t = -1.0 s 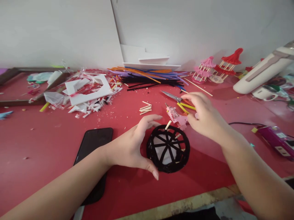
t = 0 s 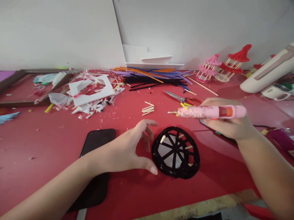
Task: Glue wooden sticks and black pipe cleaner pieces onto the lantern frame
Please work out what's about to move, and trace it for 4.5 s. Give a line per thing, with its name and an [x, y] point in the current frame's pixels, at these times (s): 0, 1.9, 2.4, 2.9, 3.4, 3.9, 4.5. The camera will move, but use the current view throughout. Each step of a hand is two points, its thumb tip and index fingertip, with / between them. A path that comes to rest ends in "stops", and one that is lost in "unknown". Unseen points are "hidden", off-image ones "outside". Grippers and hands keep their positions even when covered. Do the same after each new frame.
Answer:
pink hot glue gun: hidden [208, 130] [202, 92] [190, 103] [180, 117] stops
left hand: [160, 174]/[157, 128] [158, 162]/[165, 139] [155, 156]/[164, 138] [144, 154]/[161, 131] [143, 111]/[145, 109] [144, 109]/[146, 111] [175, 118]/[172, 122]

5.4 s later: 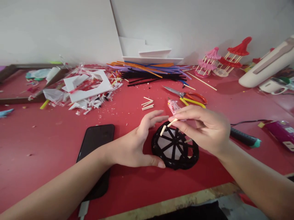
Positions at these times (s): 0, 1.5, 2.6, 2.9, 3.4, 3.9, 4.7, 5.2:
left hand: [164, 168]/[167, 112] [165, 168]/[171, 125] [161, 183]/[170, 119] [151, 170]/[161, 113] [159, 174]/[169, 128] [159, 172]/[168, 130] stops
right hand: [175, 124]/[172, 121] [171, 123]/[171, 122] [175, 125]/[170, 116] [178, 121]/[171, 121] [176, 121]/[170, 123] [176, 120]/[170, 123] [176, 123]/[172, 119] [183, 121]/[171, 121]

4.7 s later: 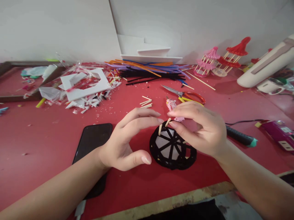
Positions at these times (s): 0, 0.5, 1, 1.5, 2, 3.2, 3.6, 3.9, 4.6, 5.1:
black pipe cleaner lantern frame: [173, 145] [173, 145] [173, 145] [173, 145] [173, 145] [173, 145] [172, 143] [167, 137] [161, 125] [160, 124]
short wooden stick: [160, 130] [160, 130] [160, 131] [160, 130] [161, 129] [161, 129] [159, 129] [152, 137] [153, 130] [154, 129]
short wooden stick: [168, 122] [168, 122] [167, 123] [167, 122] [168, 122] [168, 121] [167, 123] [155, 127] [163, 135] [161, 134]
left hand: [156, 170]/[164, 125] [156, 170]/[165, 127] [156, 168]/[165, 128] [155, 170]/[166, 125] [156, 169]/[160, 114] [159, 175]/[165, 116] [158, 173]/[161, 114] [161, 171]/[154, 115] [162, 163]/[150, 124] [151, 130]/[157, 122]
right hand: [174, 122]/[169, 118] [181, 121]/[169, 120] [181, 120]/[168, 121] [181, 121]/[168, 121] [176, 121]/[168, 118] [169, 126]/[166, 119] [184, 126]/[191, 133] [175, 169]/[179, 146] [184, 127]/[175, 125] [165, 134]/[159, 129]

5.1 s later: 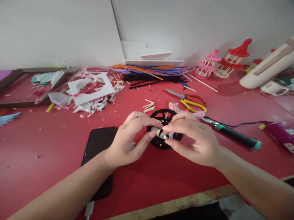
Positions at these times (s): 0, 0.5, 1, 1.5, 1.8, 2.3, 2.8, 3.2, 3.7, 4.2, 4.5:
short wooden stick: [165, 137] [169, 136] [171, 136] stops
left hand: [155, 133]/[161, 126] [158, 136]/[165, 134] [166, 164]/[158, 109] [169, 153]/[159, 111] [168, 150]/[159, 111] [167, 149]/[160, 112] [167, 149]/[160, 111] [169, 153]/[160, 111] [154, 133]/[158, 126] [161, 138]/[163, 137] [162, 138]/[163, 138]
right hand: [169, 138]/[164, 133] [174, 134]/[168, 134] [176, 135]/[173, 136] [175, 139]/[171, 139] [174, 137]/[171, 139] [176, 137]/[171, 140] [176, 139]/[172, 141] [175, 139]/[169, 131] [177, 140]/[170, 133] [175, 137]/[169, 137] [175, 137]/[170, 138]

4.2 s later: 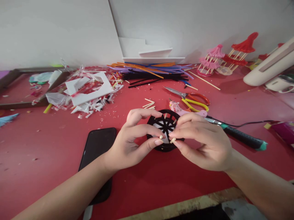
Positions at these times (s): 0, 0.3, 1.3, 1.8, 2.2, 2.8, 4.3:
black pipe cleaner lantern frame: [165, 130] [165, 130] [165, 130] [166, 130] [165, 130] [164, 129] [172, 138]
short wooden stick: [161, 137] [161, 138] [160, 138] [160, 138] [166, 129] stops
short wooden stick: [173, 140] [173, 140] [172, 140] [173, 140] [171, 140] [172, 141] [164, 119]
left hand: [161, 141]/[163, 139] [162, 140]/[164, 140] [167, 157]/[159, 137] [163, 150]/[158, 138] [168, 158]/[156, 110] [165, 152]/[157, 112] [155, 133]/[153, 123]
right hand: [177, 139]/[170, 140] [176, 139]/[171, 140] [177, 144]/[171, 139] [175, 144]/[168, 137] [175, 140]/[171, 140] [177, 140]/[172, 140] [185, 128]/[183, 133]

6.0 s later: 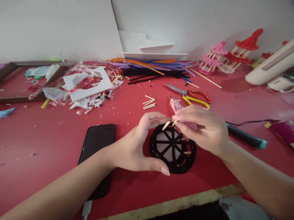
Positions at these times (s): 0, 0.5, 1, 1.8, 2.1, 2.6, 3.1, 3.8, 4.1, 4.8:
left hand: [170, 179]/[171, 121] [170, 178]/[171, 121] [167, 179]/[170, 122] [168, 175]/[175, 124] [165, 160]/[173, 129] [165, 131]/[168, 129] [165, 130]/[167, 126] [164, 129]/[169, 127] [164, 130]/[167, 127] [158, 126]/[166, 120]
right hand: [179, 123]/[171, 121] [179, 124]/[173, 123] [179, 123]/[173, 122] [179, 124]/[175, 121] [179, 124]/[175, 122] [178, 126]/[174, 122] [177, 126]/[174, 116] [177, 123]/[171, 123] [177, 124]/[173, 122] [185, 125]/[176, 116]

